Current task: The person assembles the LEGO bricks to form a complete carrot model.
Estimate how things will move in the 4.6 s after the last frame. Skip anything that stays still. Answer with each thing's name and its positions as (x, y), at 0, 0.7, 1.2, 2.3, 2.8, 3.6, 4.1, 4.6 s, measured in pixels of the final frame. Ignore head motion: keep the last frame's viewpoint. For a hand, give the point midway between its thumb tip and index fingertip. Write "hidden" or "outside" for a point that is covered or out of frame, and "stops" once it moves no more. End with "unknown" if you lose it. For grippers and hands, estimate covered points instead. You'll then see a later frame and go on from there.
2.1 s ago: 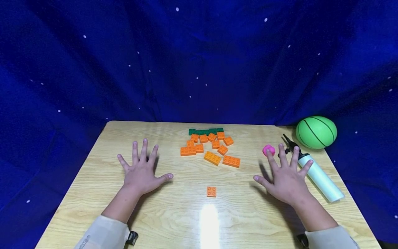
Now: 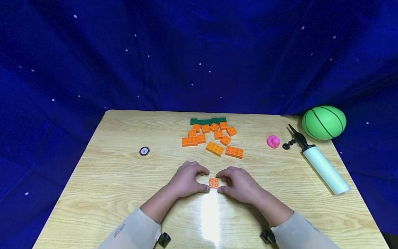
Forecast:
small square orange brick: (214, 183) (215, 177) (216, 174) stops
long orange brick: (234, 152) (234, 152) (234, 152) (234, 152) (234, 152) (235, 154) (230, 159) (222, 165)
left hand: (212, 179) (214, 175) (216, 172) (215, 171) (215, 171) (215, 170) (214, 167) (215, 165)
right hand: (219, 181) (219, 176) (221, 172) (232, 153) (235, 151) (237, 152) (232, 157) (223, 163)

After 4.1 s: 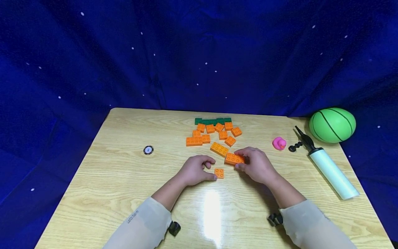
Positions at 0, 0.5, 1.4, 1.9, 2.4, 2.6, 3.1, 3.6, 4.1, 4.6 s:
long orange brick: (234, 160) (226, 166) (221, 170) stops
right hand: (236, 158) (227, 164) (222, 169) (224, 169) (224, 170) (223, 170) (223, 171) (226, 161) (227, 153) (224, 149)

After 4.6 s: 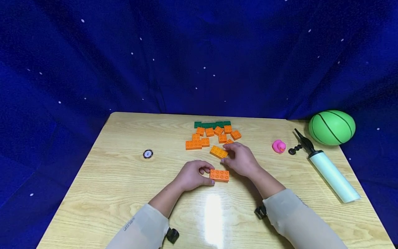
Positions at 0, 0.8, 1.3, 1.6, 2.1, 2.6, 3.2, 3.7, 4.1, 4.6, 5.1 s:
long yellow-orange brick: (219, 152) (219, 153) (222, 156) (224, 158) (226, 163) (228, 170) (230, 173) stops
right hand: (224, 152) (223, 152) (225, 154) (227, 156) (229, 160) (229, 166) (231, 170) (230, 170) (230, 170) (229, 171) (233, 171)

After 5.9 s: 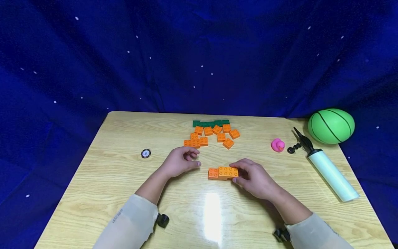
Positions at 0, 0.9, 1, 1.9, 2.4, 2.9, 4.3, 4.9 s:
long orange brick: (192, 144) (192, 144) (192, 144) (190, 146) (192, 149) (196, 155) (208, 169) (207, 170)
left hand: (202, 157) (194, 143) (194, 143) (191, 145) (193, 148) (197, 154) (208, 168) (212, 168)

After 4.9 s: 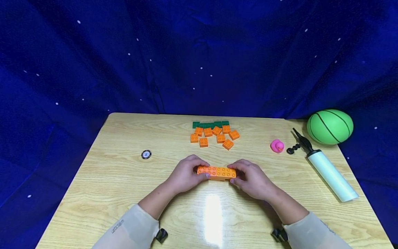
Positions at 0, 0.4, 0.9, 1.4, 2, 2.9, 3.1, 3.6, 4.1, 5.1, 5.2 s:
small square orange brick: (228, 145) (228, 145) (228, 145) (228, 145) (228, 145) (228, 145) (228, 145) (228, 145) (229, 147) (231, 157) (231, 159)
right hand: (230, 171) (230, 171) (230, 170) (231, 171) (233, 159) (229, 146) (229, 144) (229, 143) (230, 145) (232, 155) (232, 156)

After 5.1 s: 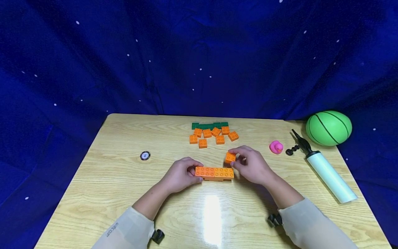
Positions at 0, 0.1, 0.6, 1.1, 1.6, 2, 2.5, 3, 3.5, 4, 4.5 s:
small square orange brick: (230, 158) (230, 160) (230, 165) (230, 170) stops
right hand: (231, 156) (231, 157) (231, 163) (231, 168) (230, 169) (230, 169) (230, 170) (230, 169) (230, 162) (231, 150) (232, 142)

